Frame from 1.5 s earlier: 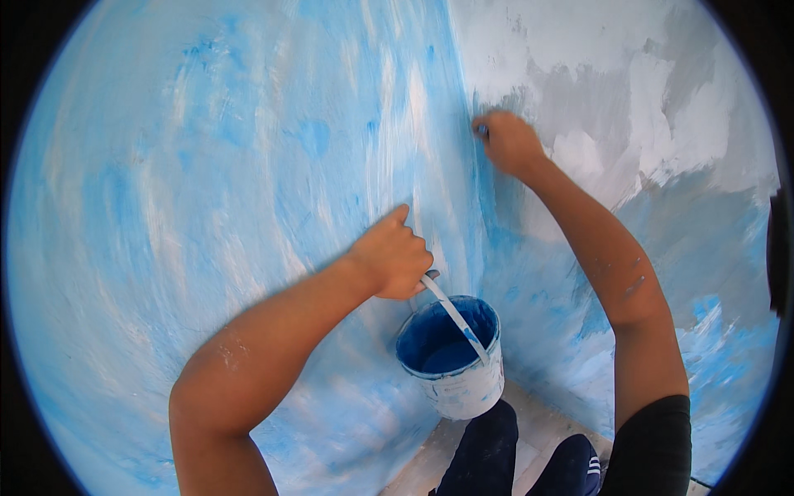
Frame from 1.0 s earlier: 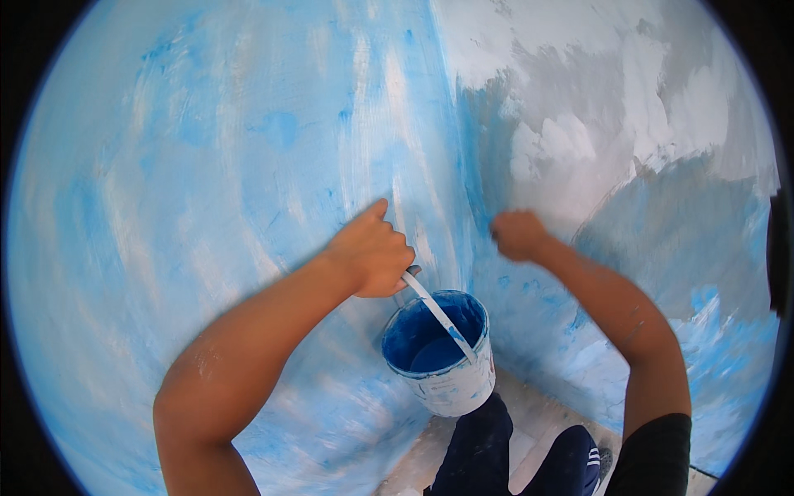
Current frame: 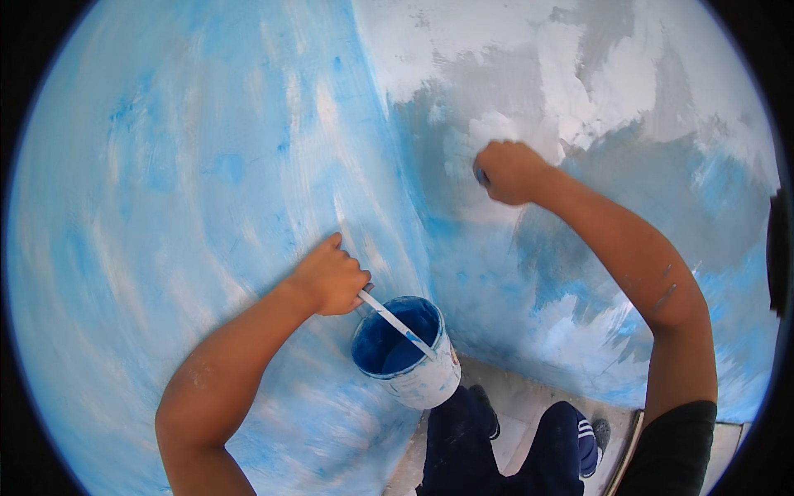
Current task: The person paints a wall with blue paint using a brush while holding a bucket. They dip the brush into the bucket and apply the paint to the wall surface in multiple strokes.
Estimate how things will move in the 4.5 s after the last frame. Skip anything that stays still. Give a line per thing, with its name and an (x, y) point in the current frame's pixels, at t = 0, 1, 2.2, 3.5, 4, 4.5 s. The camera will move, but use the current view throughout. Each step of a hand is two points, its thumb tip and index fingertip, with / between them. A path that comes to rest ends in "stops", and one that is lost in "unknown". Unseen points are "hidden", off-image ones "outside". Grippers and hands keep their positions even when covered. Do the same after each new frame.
white paint bucket: (407, 353) (422, 370) (496, 410) (492, 412) stops
blue paintbrush: (480, 174) (580, 325) (555, 390) (534, 405) (521, 391) (522, 391)
left hand: (362, 293)/(348, 288) (414, 319)/(413, 314) (484, 449)/(481, 442) stops
right hand: (497, 181)/(490, 181) (582, 335)/(579, 326) (570, 392)/(572, 380) (536, 406)/(540, 395) (517, 396)/(525, 387) (519, 398)/(525, 389)

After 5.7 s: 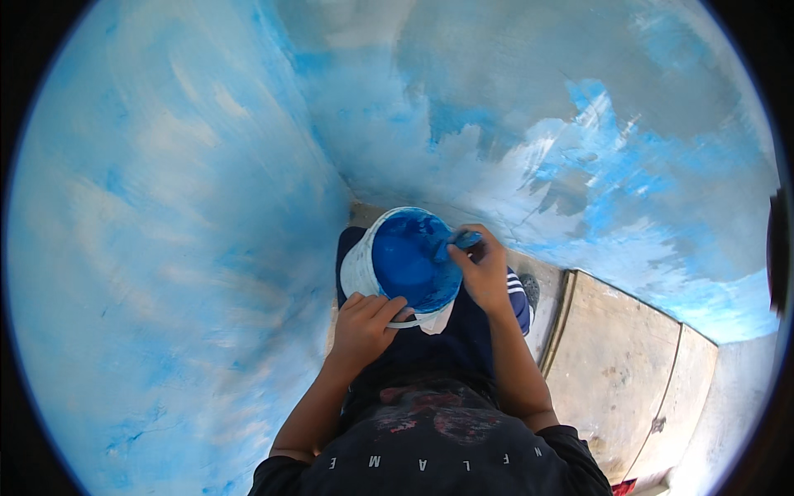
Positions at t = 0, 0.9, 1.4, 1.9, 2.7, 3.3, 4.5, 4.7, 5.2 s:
white paint bucket: (403, 264) (413, 260) (399, 238) (317, 183) (254, 237) (256, 197) (250, 198) (251, 202) (249, 209)
blue paintbrush: (457, 243) (469, 236) (557, 136) outside outside outside (329, 6) (326, 28) outside
left hand: (409, 313)/(402, 304) (415, 293)/(414, 289) (384, 64)/(374, 53) (263, 28)/(236, 15) (199, 127)/(180, 106) (196, 106)/(173, 100) (198, 110)/(169, 123) stops
right hand: (452, 249)/(456, 236) (469, 241)/(481, 231) (590, 158)/(587, 146) (444, 5)/outside (443, 30)/(424, 13) (422, 26)/(402, 7) (344, 33)/(328, 21) (340, 42)/(325, 31) (320, 22)/(305, 16)

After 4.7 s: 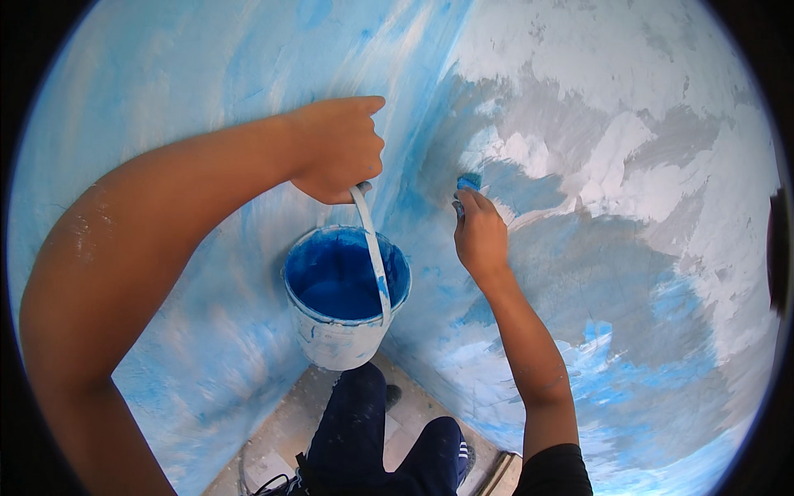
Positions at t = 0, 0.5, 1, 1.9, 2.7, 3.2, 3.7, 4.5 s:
blue paintbrush: (465, 192) (473, 159) (467, 165) (528, 232) (504, 228) (494, 211) (451, 222) (513, 116)
left hand: (359, 186)/(329, 171) (360, 189)/(327, 173) (357, 192)/(327, 175) (355, 185)/(323, 171) (354, 189)/(337, 171) (346, 193)/(323, 177) (353, 197)/(331, 181) (345, 205)/(328, 186)
right hand: (466, 210)/(463, 195) (468, 187)/(462, 173) (465, 200)/(459, 189) (525, 264)/(523, 248) (497, 258)/(494, 244) (478, 243)/(477, 230) (454, 235)/(452, 223) (505, 155)/(497, 140)

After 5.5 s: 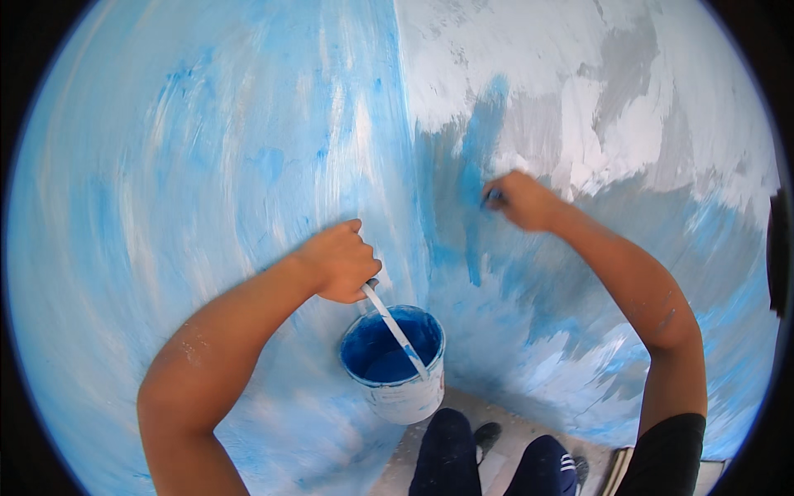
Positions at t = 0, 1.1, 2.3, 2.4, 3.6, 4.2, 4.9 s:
white paint bucket: (396, 365) (400, 364) (403, 364) (403, 365) (561, 434) outside (632, 494)
blue paintbrush: (491, 196) (552, 146) (604, 81) (602, 76) hidden outside (640, 491)
left hand: (369, 285)/(354, 273) (380, 286)/(362, 274) (371, 284)/(359, 268) (370, 285)/(359, 269) (562, 361)/(561, 362) (661, 474)/(665, 471) outside
right hand: (493, 203)/(489, 202) (560, 190)/(548, 181) (605, 99)/(599, 87) (604, 107)/(597, 92) unknown

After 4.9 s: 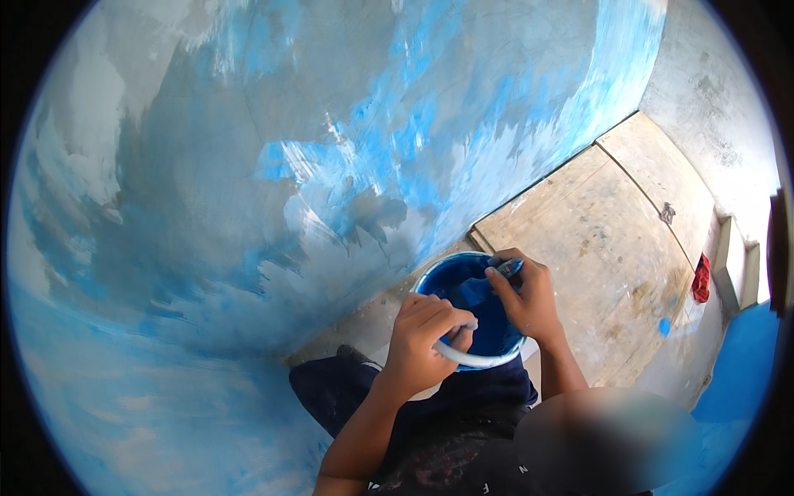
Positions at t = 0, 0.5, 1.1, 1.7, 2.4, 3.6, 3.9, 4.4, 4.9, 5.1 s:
white paint bucket: (469, 310) (495, 300) (499, 308) (498, 309) (493, 307) (450, 305) (452, 301) (489, 284) (508, 215) (503, 208)
blue paintbrush: (489, 281) (523, 272) (522, 276) (516, 282) (522, 281) (506, 284) (486, 277) (564, 246) (539, 211) (524, 200)
left hand: (477, 326)/(472, 326) (501, 377)/(503, 350) (497, 398)/(498, 357) (500, 393)/(497, 358) (504, 389)/(498, 357) (473, 361)/(458, 352) (481, 356)/(472, 348) (505, 330)/(500, 324) (504, 241)/(499, 232) (498, 231)/(494, 223)
right hand: (493, 270)/(497, 262) (528, 259)/(528, 255) (519, 277)/(525, 265) (513, 285)/(517, 273) (519, 287)/(520, 273) (528, 277)/(526, 271) (490, 286)/(487, 275) (597, 256)/(591, 248) (553, 219)/(546, 218) (536, 204)/(529, 205)

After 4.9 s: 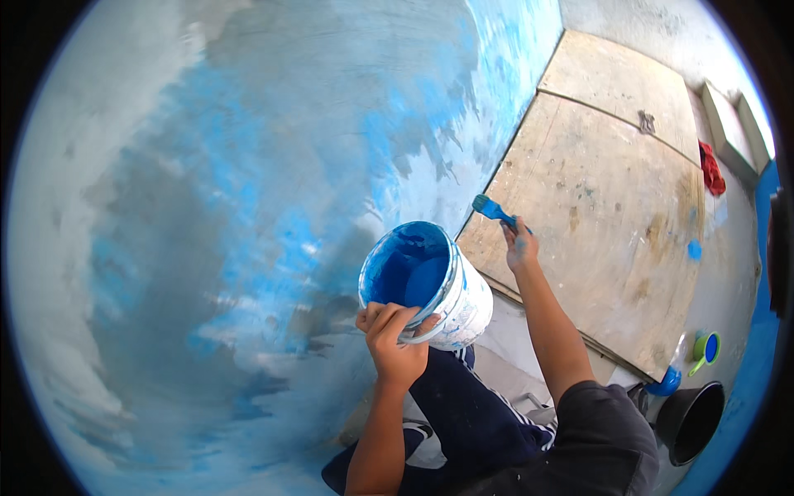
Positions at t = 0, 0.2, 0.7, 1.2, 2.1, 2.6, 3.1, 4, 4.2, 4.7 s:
white paint bucket: (427, 286) (430, 267) (428, 274) (423, 278) (422, 260) (434, 259) (433, 264) (351, 346) (335, 374) (320, 433)
blue paintbrush: (499, 215) (483, 204) (453, 153) (467, 191) (474, 190) (476, 166) (479, 217) (423, 191) (394, 179) (370, 216)
left hand: (433, 317)/(421, 313) (432, 297)/(423, 293) (422, 303)/(416, 296) (407, 310)/(401, 302) (422, 291)/(406, 286) (422, 286)/(418, 276) (416, 294)/(409, 284) (337, 379)/(324, 373) (323, 400)/(309, 395) (316, 453)/(305, 448)
right hand: (517, 215)/(510, 217) (497, 202)/(492, 206) (472, 153)/(467, 155) (477, 183)/(474, 189) (495, 194)/(489, 196) (487, 161)/(484, 166) (491, 206)/(488, 209) (441, 181)/(439, 185) (426, 183)/(419, 184) (390, 209)/(387, 210)

